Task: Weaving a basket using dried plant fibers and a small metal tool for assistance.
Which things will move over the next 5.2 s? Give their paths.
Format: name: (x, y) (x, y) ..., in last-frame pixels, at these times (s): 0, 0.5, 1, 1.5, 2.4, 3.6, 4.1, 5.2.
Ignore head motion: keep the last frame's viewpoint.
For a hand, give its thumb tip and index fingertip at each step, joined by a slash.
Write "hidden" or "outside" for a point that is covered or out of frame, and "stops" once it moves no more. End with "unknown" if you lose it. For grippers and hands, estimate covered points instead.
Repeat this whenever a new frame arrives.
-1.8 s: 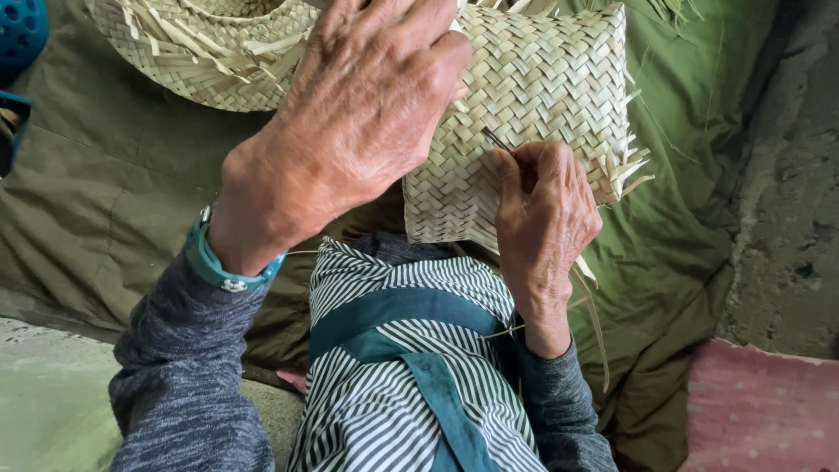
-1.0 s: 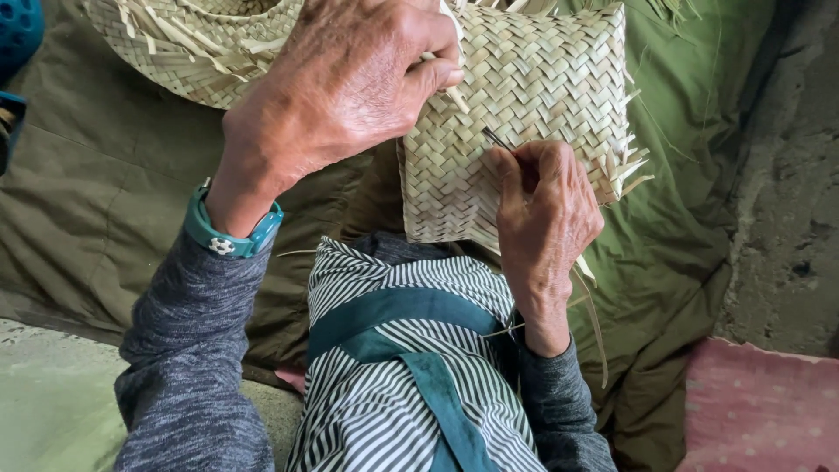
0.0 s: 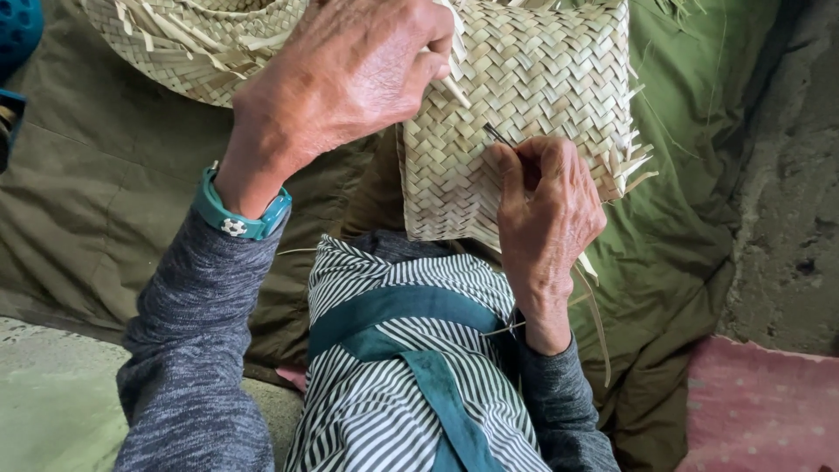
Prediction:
cylindrical woven straw basket: (515, 118) (517, 119) (517, 118) (516, 120) (520, 123) (507, 137) (523, 141) (515, 143)
small metal weaving tool: (503, 140) (504, 143) (507, 143) (500, 150) (517, 164) (532, 177) (544, 185) (548, 203)
left hand: (438, 59)/(423, 65) (451, 70)/(430, 63) (458, 87)/(433, 97) (459, 108)/(444, 105) (466, 88)/(436, 102) (463, 151)/(442, 173) (486, 167)/(486, 186) (474, 172)/(462, 185)
right hand: (497, 146)/(521, 160) (493, 146)/(523, 163) (494, 145)/(526, 164) (484, 152)/(524, 174) (500, 164)/(539, 184) (499, 171)/(505, 171) (517, 172)/(510, 187) (537, 211)/(532, 214)

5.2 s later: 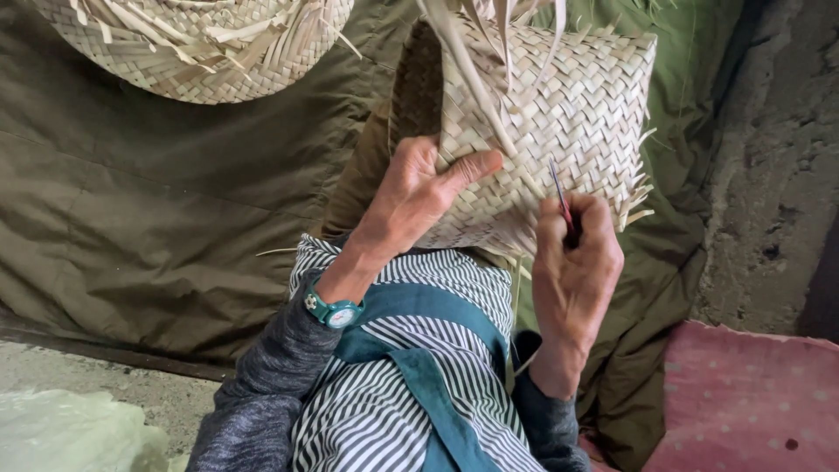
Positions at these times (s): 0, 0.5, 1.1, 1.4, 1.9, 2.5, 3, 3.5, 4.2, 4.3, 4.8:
cylindrical woven straw basket: (531, 136) (515, 129) (507, 136) (507, 134) (511, 135) (510, 133) (502, 126) stops
small metal weaving tool: (561, 199) (535, 183) (503, 163) (508, 169) (512, 170) (513, 163) (510, 163) (512, 191) (559, 298) (563, 308) hidden
left hand: (488, 167)/(473, 179) (471, 143)/(412, 141) (438, 135)/(431, 73) (430, 86)/(432, 83) (473, 107)/(502, 69) (461, 84)/(456, 56) (478, 146)/(457, 123) (484, 129)/(447, 143) (459, 139)/(458, 114) (456, 135)/(449, 122) (459, 134)/(456, 112)
right hand: (549, 208)/(543, 211) (630, 282)/(663, 263) (496, 182)/(522, 174) (493, 183)/(518, 174) (499, 185)/(521, 178) (510, 181)/(523, 177) (495, 170)/(514, 178) (499, 198)/(516, 223) (526, 284)/(538, 302) (528, 295)/(541, 313) (534, 328)/(552, 340)

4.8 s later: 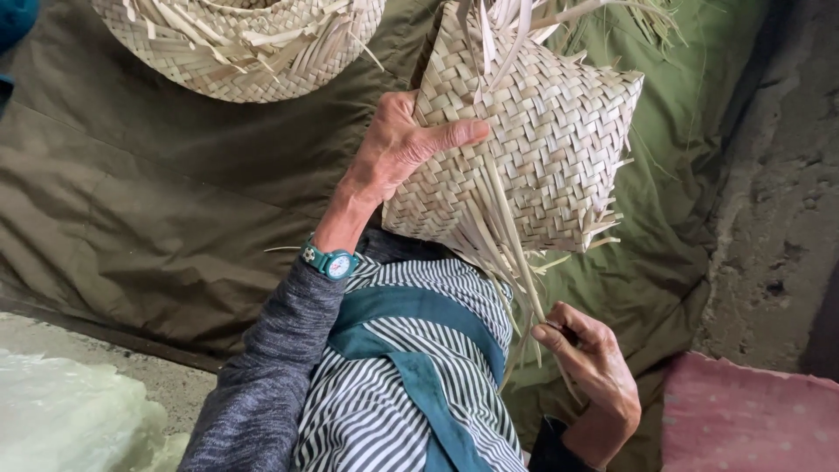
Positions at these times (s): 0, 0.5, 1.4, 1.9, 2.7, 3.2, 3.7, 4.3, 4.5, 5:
cylindrical woven straw basket: (511, 139) (513, 136) (509, 135) (510, 149) (513, 148) (514, 157) (515, 158) (525, 157) (535, 160) (581, 157)
small metal weaving tool: hidden hidden (498, 168) (493, 185) (492, 163) (493, 163) (495, 165) (500, 158) (506, 164) (537, 179)
left hand: (477, 140)/(475, 120) (471, 115)/(466, 123) (469, 124)/(461, 147) (478, 129)/(478, 110) (442, 89)/(434, 63) (482, 129)/(459, 119) (466, 79)/(450, 90) outside outside (562, 104)/(541, 100)
right hand: (536, 335)/(553, 347) (596, 322)/(595, 289) (517, 219)/(511, 180) (510, 213)/(503, 183) (508, 185)/(500, 174) (503, 183)/(500, 177) (504, 186)/(502, 177) (508, 184)/(515, 172) (513, 188)/(520, 178) (536, 201)/(548, 185)

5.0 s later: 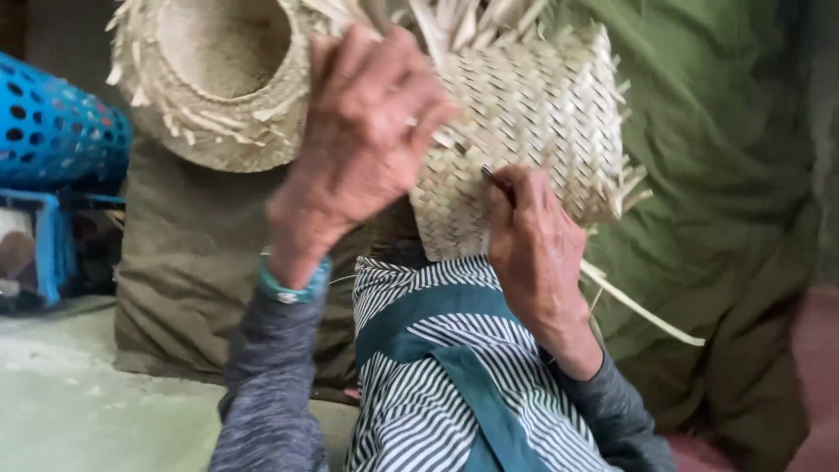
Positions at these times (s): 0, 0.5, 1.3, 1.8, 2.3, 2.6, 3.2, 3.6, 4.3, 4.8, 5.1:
cylindrical woven straw basket: (514, 138) (521, 140) (507, 147) (505, 143) (507, 144) (505, 146) (495, 142) (498, 146) (488, 150) stops
small metal weaving tool: (488, 173) (493, 172) (498, 184) (502, 187) (505, 183) (496, 177) (464, 170) (463, 184) (596, 293) (556, 251) (530, 224)
left hand: (459, 98)/(437, 103) (461, 130)/(431, 129) (464, 139)/(436, 131) (451, 114)/(438, 106) (471, 142)/(457, 138) (390, 127)/(351, 85) (437, 139)/(441, 130) (435, 136)/(431, 132) (417, 132)/(427, 115) (420, 135)/(434, 120) (459, 165)/(453, 153)
right hand: (495, 195)/(501, 176) (495, 191)/(508, 182) (475, 190)/(528, 196) (490, 194)/(532, 202) (495, 195)/(529, 197) (499, 180)/(511, 153) (485, 161)/(475, 148) (495, 168)/(489, 171) (616, 281)/(608, 268) (751, 289)/(746, 275) (554, 230)/(525, 184)

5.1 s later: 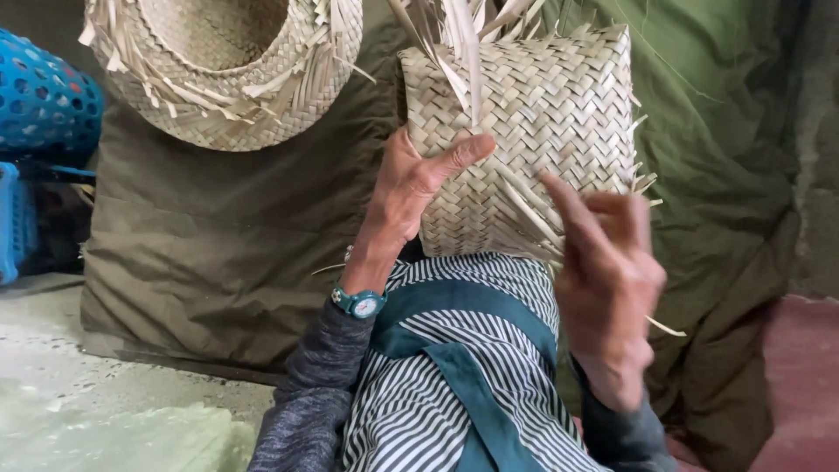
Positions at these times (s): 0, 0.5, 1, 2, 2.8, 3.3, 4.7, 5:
cylindrical woven straw basket: (519, 142) (519, 141) (565, 106) (536, 116) (533, 126) (533, 124) (542, 113) (549, 115)
small metal weaving tool: (552, 220) (509, 165) (554, 192) (536, 192) (511, 186) (497, 174) (515, 144) (517, 145)
left hand: (485, 153)/(478, 139) (463, 120)/(471, 117) (499, 153)/(486, 183) (478, 123)/(472, 159) (490, 138)/(473, 168) (473, 136)/(470, 144) (344, 118)/(355, 106) (451, 127)/(470, 82)
right hand: (578, 228)/(556, 178) (550, 220)/(523, 173) (595, 240)/(568, 199) (568, 224)/(546, 200) (542, 212)/(518, 191) (523, 188)/(509, 174) (530, 158)/(530, 146) (532, 162)/(526, 144)

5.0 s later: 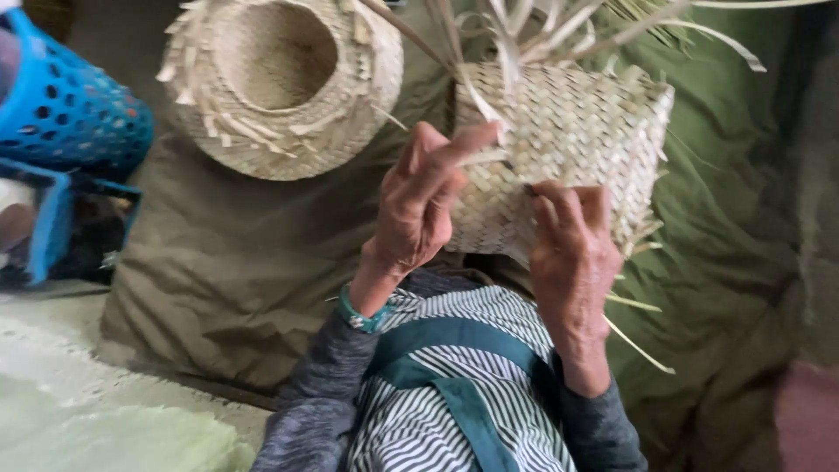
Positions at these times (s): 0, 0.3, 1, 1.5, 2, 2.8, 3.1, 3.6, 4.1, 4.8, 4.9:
small metal weaving tool: (527, 187) (523, 202) (525, 203) (532, 205) (542, 208) (585, 216) (590, 178) (579, 178) (579, 181) (561, 208) (562, 206)
left hand: (470, 169)/(490, 133) (484, 165)/(500, 163) (494, 158)/(536, 105) (497, 152)/(547, 104) (503, 148)/(563, 117) (533, 133)/(536, 120) (526, 133)/(518, 104) (526, 139)/(512, 122) (454, 174)/(454, 163) (521, 185)/(521, 178) (534, 171)/(525, 177)
right hand: (540, 203)/(535, 187) (527, 219)/(534, 203) (521, 211)/(539, 217) (520, 207)/(549, 219) (522, 206)/(561, 222) (543, 197)/(588, 213) (545, 193)/(595, 208) (543, 195)/(588, 211) (543, 197)/(586, 211) (539, 220)/(566, 222) (537, 218)/(561, 220)

